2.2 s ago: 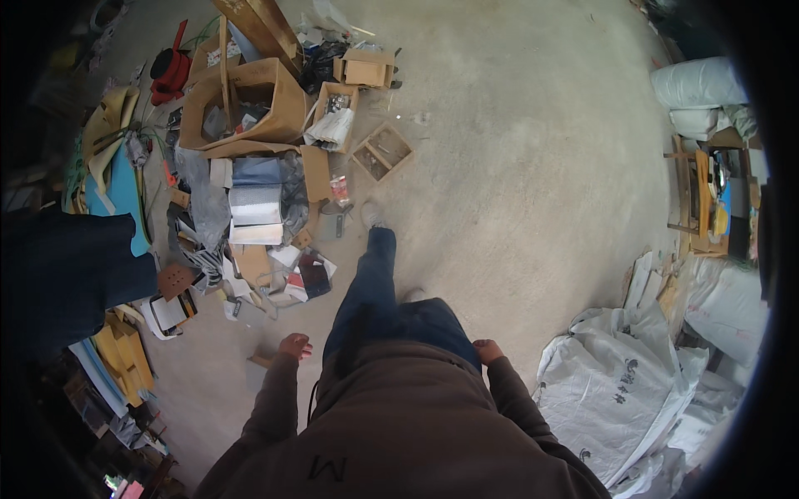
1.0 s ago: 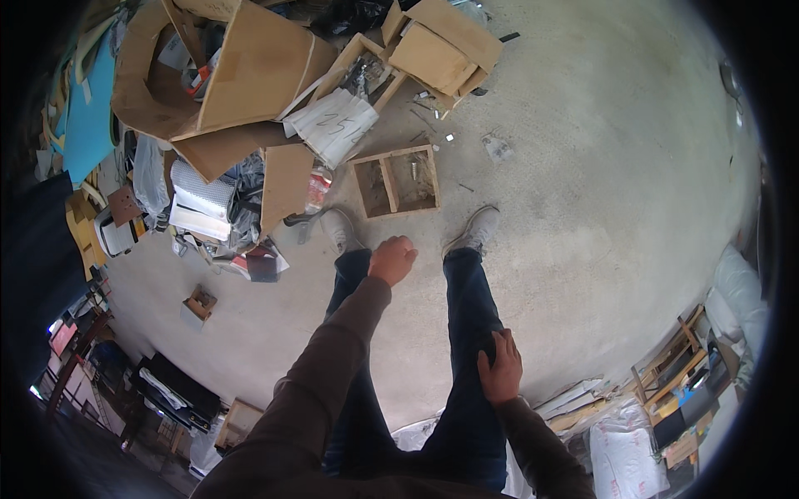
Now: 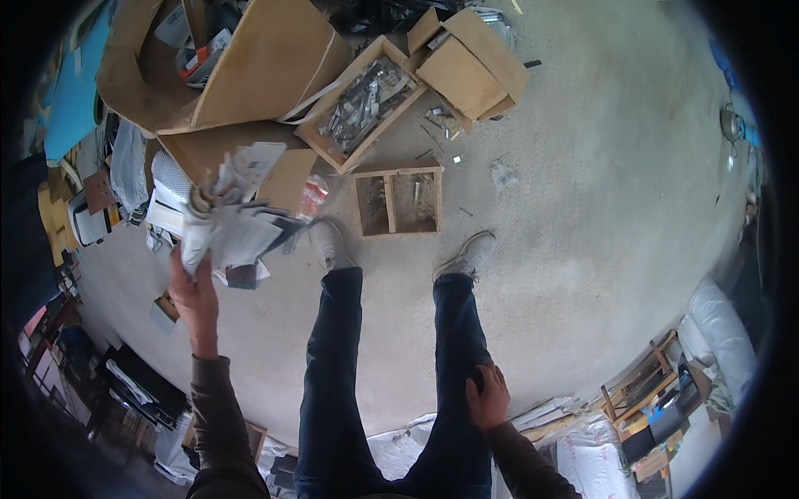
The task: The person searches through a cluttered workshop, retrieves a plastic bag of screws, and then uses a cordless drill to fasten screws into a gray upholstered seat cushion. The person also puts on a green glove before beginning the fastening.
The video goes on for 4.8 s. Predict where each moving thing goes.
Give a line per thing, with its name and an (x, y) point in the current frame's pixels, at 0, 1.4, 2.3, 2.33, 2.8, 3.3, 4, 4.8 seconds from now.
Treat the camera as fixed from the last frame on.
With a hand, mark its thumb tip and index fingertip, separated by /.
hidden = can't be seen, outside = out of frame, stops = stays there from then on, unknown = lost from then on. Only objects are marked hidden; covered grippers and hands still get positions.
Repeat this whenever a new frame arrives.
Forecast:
two-compartment wooden tray: (398, 202) (404, 191) (417, 203) stops
small cardboard box with flaps: (468, 66) (468, 66) (468, 66) (468, 66) (468, 66) (497, 68) (496, 77) (477, 59)
left hand: (203, 257)/(190, 241) (389, 238)/(387, 234) (411, 263)/(401, 267) (413, 260)/(401, 264) (438, 118)/(417, 109) (474, 84)/(453, 62) (488, 84)/(464, 90) (436, 68)/(406, 53)
right hand: (470, 383)/(480, 368) (476, 380)/(483, 367) (476, 379)/(483, 367) (476, 379)/(483, 367) (481, 377)/(488, 365) (488, 377)/(493, 366) stops

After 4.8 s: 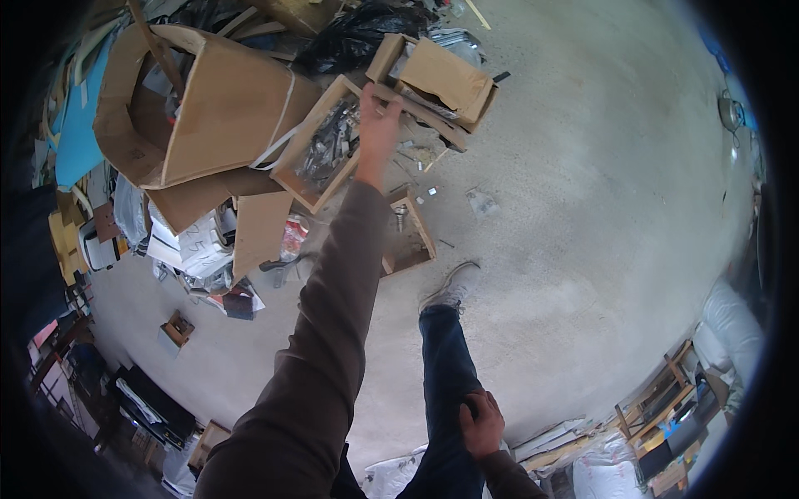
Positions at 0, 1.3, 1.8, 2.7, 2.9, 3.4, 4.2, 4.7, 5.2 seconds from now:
left hand: (397, 101)/(369, 88) (335, 397)/(328, 384) (335, 396)/(326, 381) (328, 392)/(323, 382) (327, 391)/(323, 382) (325, 391)/(323, 384) (296, 381)/(295, 376) (209, 394)/(215, 393) (246, 442)/(253, 440)
right hand: (463, 408)/(467, 399) (427, 408)/(474, 396) (443, 390)/(473, 389) (445, 393)/(465, 386) (445, 392)/(464, 384) (446, 391)/(464, 384) (446, 406)/(471, 398) (432, 431)/(445, 428) (419, 431)/(423, 417)

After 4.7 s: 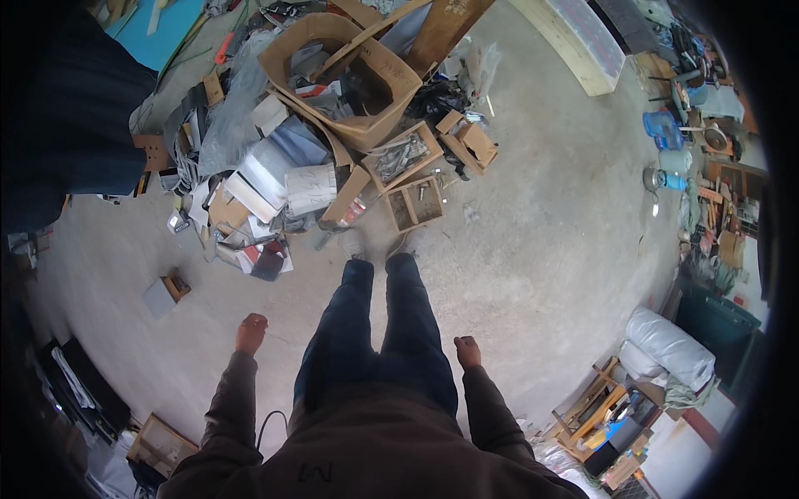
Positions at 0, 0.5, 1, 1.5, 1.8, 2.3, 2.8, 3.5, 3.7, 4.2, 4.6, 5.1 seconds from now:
left hand: (263, 319)/(266, 321) (276, 382)/(281, 382) (309, 442)/(313, 439) (283, 449)/(286, 444) (243, 434)/(246, 429) (197, 420)/(202, 416) (151, 430)/(154, 430) (100, 375)/(103, 374) (86, 367)/(88, 366) (61, 348)/(63, 348) (55, 338)/(56, 337) (45, 335)/(47, 336)
right hand: (454, 338)/(458, 342) (459, 317)/(457, 313) (435, 410)/(434, 401) (371, 417)/(375, 410) (282, 396)/(286, 388) (107, 348)/(108, 341) (119, 317)/(122, 316) (46, 291)/(48, 288) (51, 291)/(53, 289) (57, 275)/(59, 272) (33, 262)/(34, 261) (37, 243)/(39, 242)

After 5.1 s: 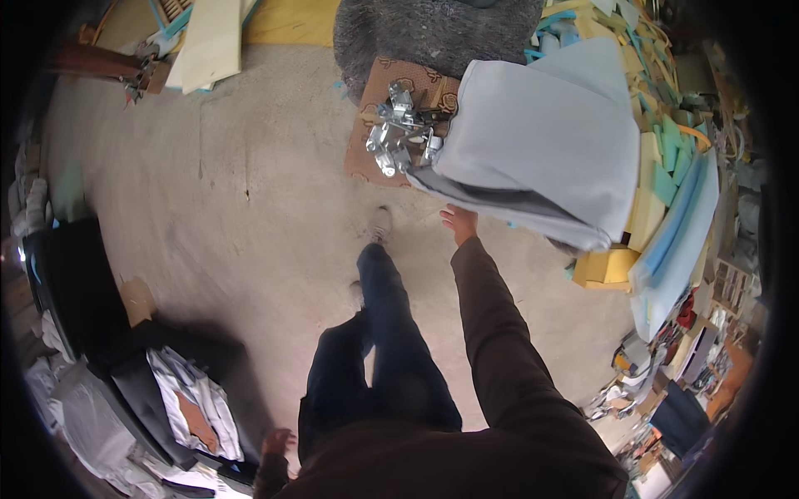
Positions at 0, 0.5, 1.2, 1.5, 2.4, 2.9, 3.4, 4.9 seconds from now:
left hand: (286, 428)/(289, 428) (247, 406)/(253, 411) (205, 228)/(212, 229) (198, 185)/(211, 161) (200, 31)/(198, 27) outside outside unknown
right hand: (450, 203)/(450, 201) (455, 204)/(455, 203) (411, 253)/(410, 256) (231, 179)/(235, 174) (226, 31)/(235, 44) outside outside outside

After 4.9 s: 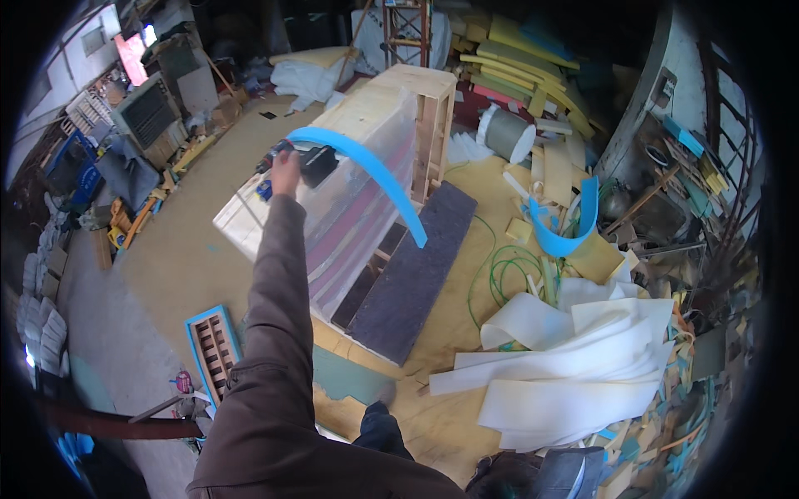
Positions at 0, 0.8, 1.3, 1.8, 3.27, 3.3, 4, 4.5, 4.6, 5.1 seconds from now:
red and black cordless drill: (297, 162) (455, 252) outside outside outside stops
left hand: (294, 152)/(291, 157) (429, 284)/(433, 283) outside outside outside outside outside outside outside outside
right hand: (489, 440)/(484, 437) (469, 435)/(478, 421) outside outside outside outside outside outside stops

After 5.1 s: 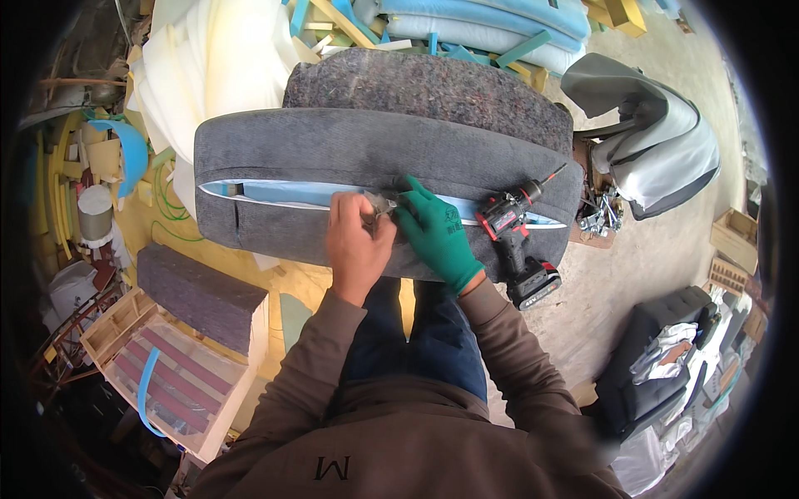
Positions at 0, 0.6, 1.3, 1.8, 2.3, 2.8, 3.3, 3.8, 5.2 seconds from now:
clear plastic bag of screws: (381, 212) (382, 208) (383, 210) (391, 215) (396, 213) (399, 214) (395, 215) (387, 214) (387, 214)
chrome metal hinge bracket: hidden hidden hidden hidden hidden hidden hidden (598, 209) (453, 290)
left hand: (379, 216)/(372, 207) (375, 207)/(371, 205) (362, 210)/(360, 204) (357, 214)/(375, 203) (371, 217)/(381, 206) (372, 214)/(372, 206) (386, 208)/(382, 206) (500, 322)/(499, 322) (453, 281)/(459, 283)
right hand: (399, 214)/(399, 200) (385, 219)/(389, 189) (396, 216)/(396, 190) (427, 209)/(425, 182) (428, 225)/(436, 199) (505, 283)/(515, 266) (570, 272)/(571, 267) (583, 205)/(592, 206) (601, 241)/(594, 223)

